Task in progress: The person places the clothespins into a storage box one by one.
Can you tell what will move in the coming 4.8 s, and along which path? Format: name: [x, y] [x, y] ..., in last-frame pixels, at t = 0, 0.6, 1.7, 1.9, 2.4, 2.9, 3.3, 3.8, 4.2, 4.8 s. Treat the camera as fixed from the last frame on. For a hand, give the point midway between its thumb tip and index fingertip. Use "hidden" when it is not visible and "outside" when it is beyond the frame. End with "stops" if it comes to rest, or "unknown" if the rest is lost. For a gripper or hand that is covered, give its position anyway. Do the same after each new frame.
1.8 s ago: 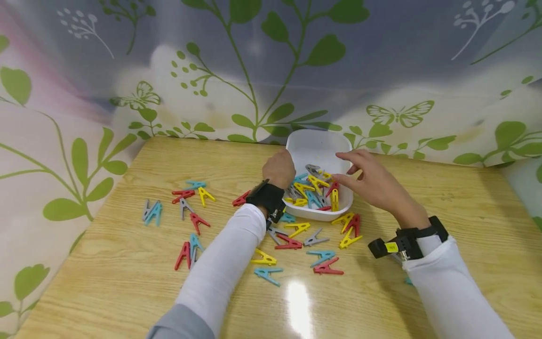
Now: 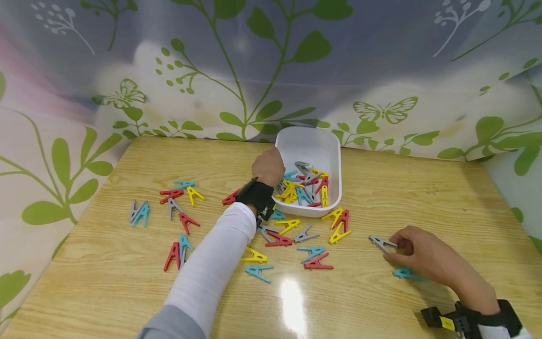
gray clothespin: [381, 243] [352, 181] [293, 177] [293, 177] [293, 177] [293, 177] [293, 177] [293, 177] hidden hidden
blue clothespin: [405, 273] [405, 273] [405, 273] [405, 273] [405, 273] [407, 272] [400, 257] [364, 188] [311, 177] hidden
right hand: [379, 248] [351, 189] [344, 179] [359, 192] [398, 246] [406, 266] [402, 253] [364, 192] [325, 173] [337, 211]

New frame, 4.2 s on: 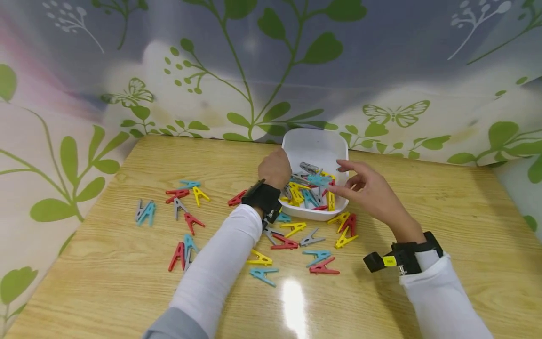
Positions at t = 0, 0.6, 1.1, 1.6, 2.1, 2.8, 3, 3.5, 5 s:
yellow clothespin: [345, 239] [345, 239] [345, 239] [341, 244] [344, 227] [324, 174] [318, 166] hidden hidden
red clothespin: [350, 223] [350, 223] [349, 230] [352, 229] [355, 228] [355, 228] [355, 228] [355, 228] [360, 231]
right hand: [332, 176] [344, 215] [344, 233] [344, 239] [347, 226] [328, 179] [323, 172] [334, 190] [344, 232]

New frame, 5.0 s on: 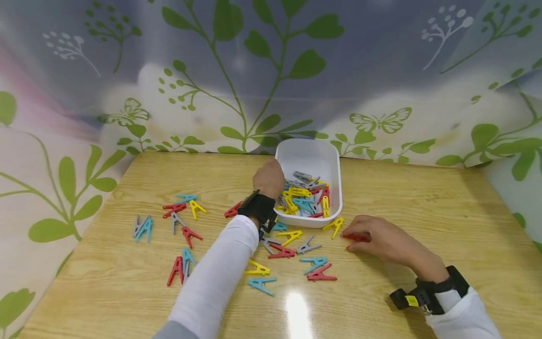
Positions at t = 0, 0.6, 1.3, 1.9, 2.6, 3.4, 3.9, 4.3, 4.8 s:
red clothespin: [356, 236] [329, 181] [299, 176] stops
yellow clothespin: [335, 225] [335, 225] [335, 225] [334, 231] [342, 241] [356, 231] [341, 180] [314, 179] [312, 178]
right hand: [340, 238] [318, 185] [321, 202] [328, 232] [330, 240] [340, 227] [327, 182] [312, 171] [322, 207]

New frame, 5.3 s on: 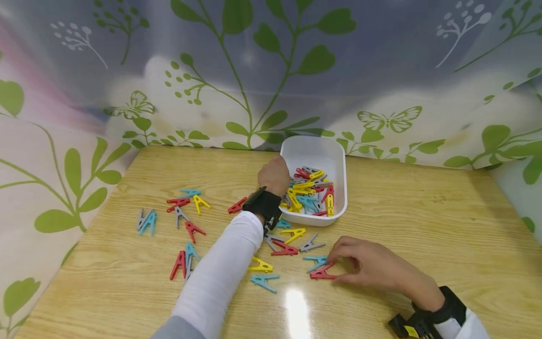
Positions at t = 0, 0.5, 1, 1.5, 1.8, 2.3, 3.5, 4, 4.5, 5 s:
red clothespin: [322, 273] [322, 273] [323, 254] [322, 174] [317, 165] hidden hidden hidden hidden hidden
blue clothespin: [317, 262] [317, 262] [317, 262] [317, 262] [317, 262] [317, 262] [317, 260] [327, 234] [332, 164] [312, 179]
right hand: [326, 267] [327, 269] [327, 251] [326, 180] [321, 165] [318, 212] [305, 261] [310, 233] [317, 167] [315, 187]

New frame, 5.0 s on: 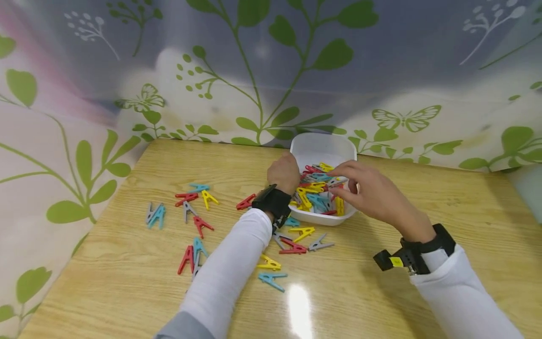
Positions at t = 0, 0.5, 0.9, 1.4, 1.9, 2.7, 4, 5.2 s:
gray clothespin: [318, 245] [318, 245] [318, 245] [318, 248] [329, 205] [317, 162] stops
yellow clothespin: [303, 233] [303, 233] [303, 233] [303, 233] [303, 233] [303, 233] [302, 237] [327, 172]
right hand: [326, 186] [322, 238] [323, 242] [324, 244] [332, 206] [331, 174] [297, 237] [329, 162]

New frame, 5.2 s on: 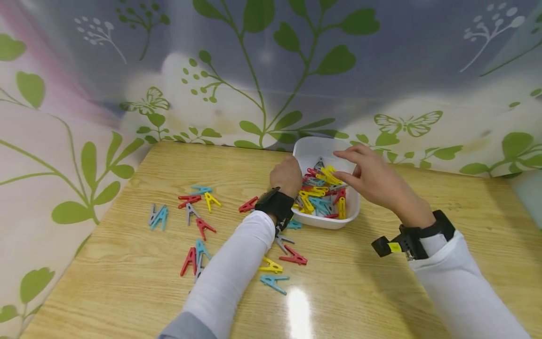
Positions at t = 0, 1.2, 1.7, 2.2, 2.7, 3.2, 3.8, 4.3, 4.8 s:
red clothespin: [295, 257] [292, 254] [293, 250] [323, 216] [338, 164] [330, 195] stops
left hand: [291, 166] [292, 167] [292, 168] [291, 167] [292, 167] [292, 168] [293, 169] [293, 162] [229, 166]
right hand: [331, 166] [290, 254] [287, 249] [309, 215] [325, 167] [343, 162] [351, 167] stops

